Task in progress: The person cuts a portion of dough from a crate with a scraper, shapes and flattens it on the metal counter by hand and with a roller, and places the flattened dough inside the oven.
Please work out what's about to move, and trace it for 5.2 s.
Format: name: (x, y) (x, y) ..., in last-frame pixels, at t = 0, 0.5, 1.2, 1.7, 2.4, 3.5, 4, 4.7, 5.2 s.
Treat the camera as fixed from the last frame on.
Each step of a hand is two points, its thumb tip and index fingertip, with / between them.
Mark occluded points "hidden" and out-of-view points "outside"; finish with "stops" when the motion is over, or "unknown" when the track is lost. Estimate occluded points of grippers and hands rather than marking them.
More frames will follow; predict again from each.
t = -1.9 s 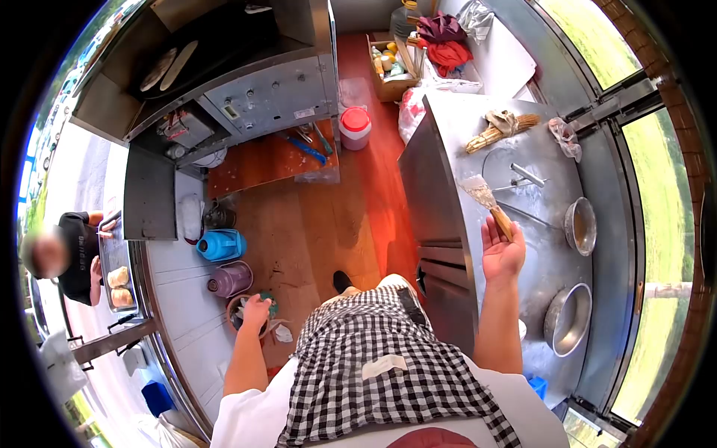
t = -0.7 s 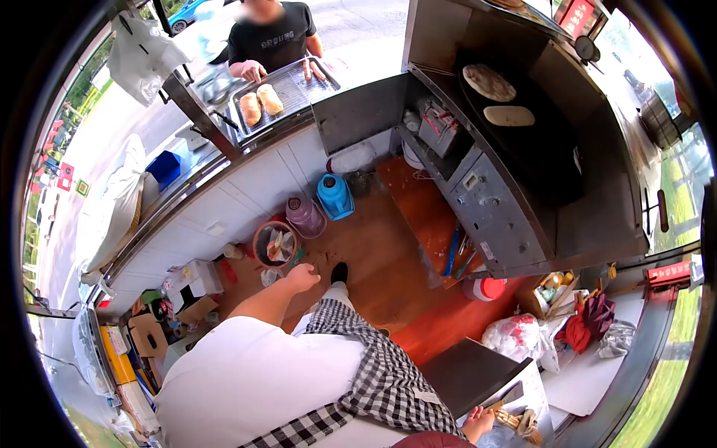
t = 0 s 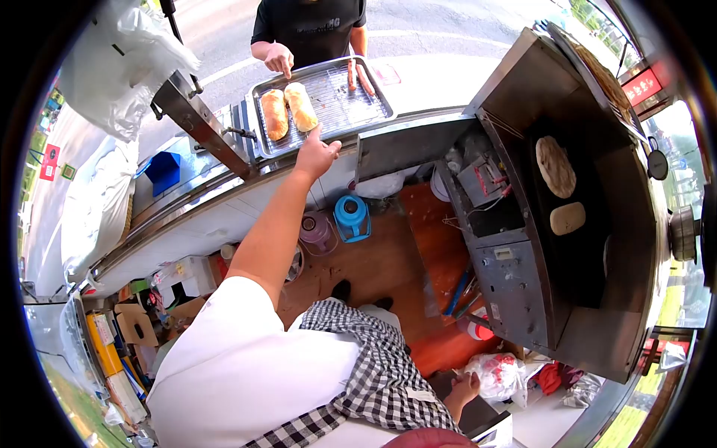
left hand: (339, 145)/(320, 128) (378, 112)/(362, 95) (370, 146)/(360, 136) (308, 223)/(300, 223) (292, 229)/(287, 230) (316, 221)/(306, 213) (318, 202)/(307, 193) (321, 141)/(299, 124) (309, 138)/(290, 130)
right hand: (468, 375)/(473, 372) (452, 351)/(452, 354) (449, 318)/(450, 318) (450, 277)/(448, 281) (428, 296)/(426, 297) (449, 300)/(448, 302) (450, 278)/(447, 282) (435, 296)/(436, 299) (426, 296)/(428, 297)

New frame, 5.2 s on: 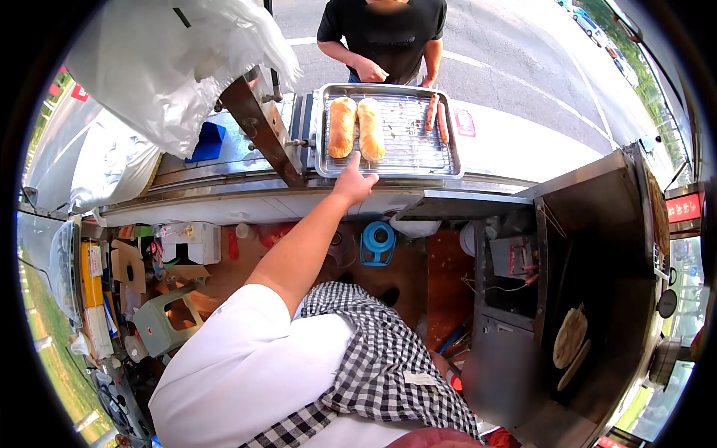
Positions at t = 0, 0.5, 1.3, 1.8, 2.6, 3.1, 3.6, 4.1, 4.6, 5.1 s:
left hand: (375, 178)/(356, 157) (365, 200)/(354, 181) (338, 259)/(331, 255) (350, 274)/(345, 274) (350, 269)/(345, 269) (367, 272)/(360, 273) (419, 291)/(412, 288) (517, 318)/(519, 310) (584, 348)/(586, 346) (580, 349)/(580, 350)
right hand: (426, 352)/(428, 354) (429, 346)/(425, 348) (424, 359)/(422, 360) (437, 365)/(432, 366) (409, 390)/(405, 388) (395, 396)/(392, 396) (424, 405)/(423, 407) (426, 406)/(425, 407) (410, 409)/(409, 409) (388, 405)/(387, 406)

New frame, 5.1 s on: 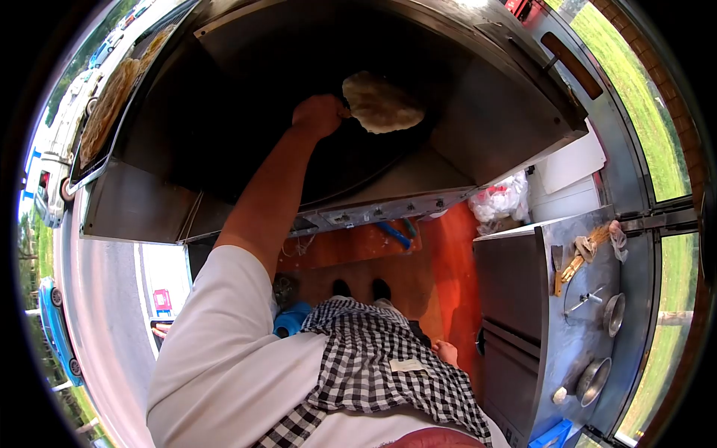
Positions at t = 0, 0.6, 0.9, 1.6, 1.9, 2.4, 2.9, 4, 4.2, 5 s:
small crispy flatbread scrap: (346, 112) (332, 108) (339, 124) (468, 402) (480, 411) (485, 416) (476, 406) hidden hidden hidden
left hand: (335, 119)/(341, 112) (323, 109)/(322, 105) (303, 130)/(304, 116) unknown
right hand: (437, 340)/(437, 342) (450, 320)/(449, 320) (451, 316)/(450, 316) (449, 306)/(453, 309) (452, 305)/(452, 308) (454, 303)/(454, 307) (448, 301)/(450, 303) (432, 328)/(435, 330) (433, 326)/(437, 329) (452, 312)/(452, 314)

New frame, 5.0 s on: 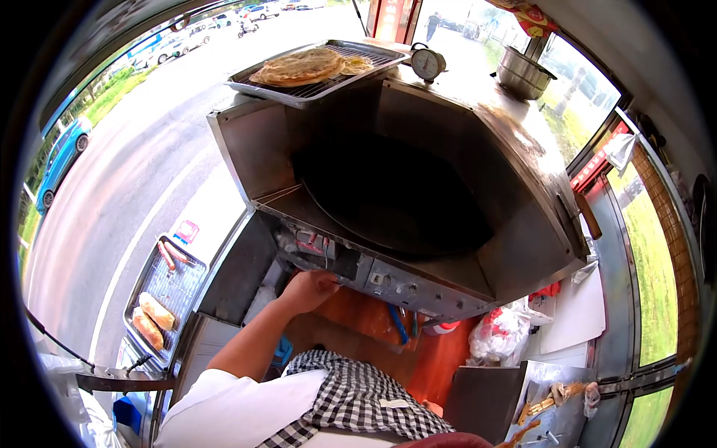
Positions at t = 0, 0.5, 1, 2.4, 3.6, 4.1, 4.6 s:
left hand: (333, 290)/(334, 281) (323, 284)/(324, 275) (316, 287)/(319, 278) (321, 305)/(320, 298) (289, 354)/(289, 352) (284, 358)/(284, 357) (313, 328)/(310, 326)
right hand: (423, 400)/(422, 402) (405, 392)/(405, 394) (395, 397)/(392, 401) (409, 385)/(409, 387) (425, 388)/(423, 389) (429, 396)/(430, 396) (394, 425)/(391, 426)

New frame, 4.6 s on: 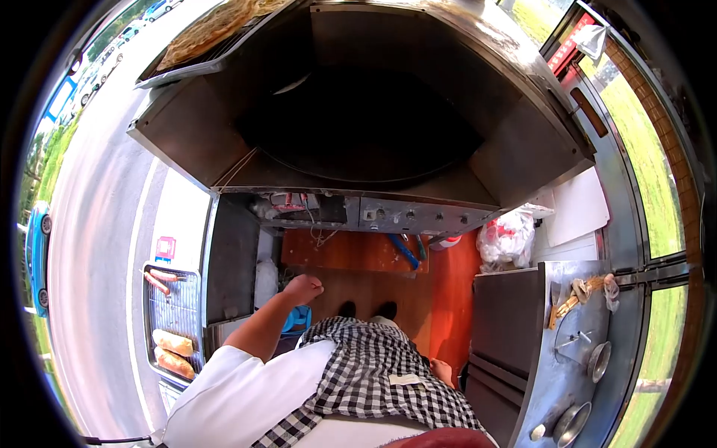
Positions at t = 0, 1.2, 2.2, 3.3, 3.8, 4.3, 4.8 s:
left hand: (323, 290)/(319, 289) (419, 296)/(416, 293) (457, 342)/(458, 337) (531, 396)/(531, 392) (546, 427)/(544, 420) (547, 433)/(544, 426) (554, 425)/(546, 423)
right hand: (433, 359)/(431, 361) (456, 367)/(452, 367) (431, 414)/(430, 414) outside outside (545, 436)/(542, 434) (549, 432)/(550, 433)

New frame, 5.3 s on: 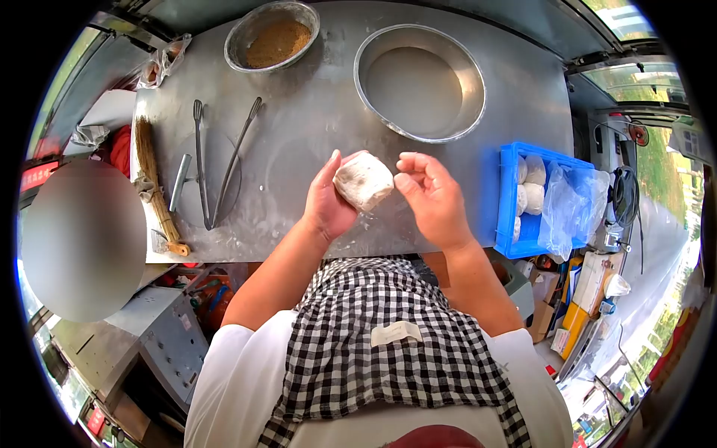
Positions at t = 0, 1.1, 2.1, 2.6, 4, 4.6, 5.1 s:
white dough portion: (363, 180) hidden (328, 139) (279, 173) (281, 175) stops
left hand: (338, 151)/(366, 152) (405, 92)/(387, 62) (322, 124)/(306, 114) (303, 156)/(272, 141) (248, 213)/(233, 196) (252, 212)/(237, 194) (252, 209)/(239, 192)
right hand: (401, 178)/(402, 160) (432, 68)/(426, 71) (369, 99)/(358, 97) (349, 141)/(346, 140) (264, 202)/(253, 165) (274, 168)/(269, 178) (257, 25)/(252, 34)

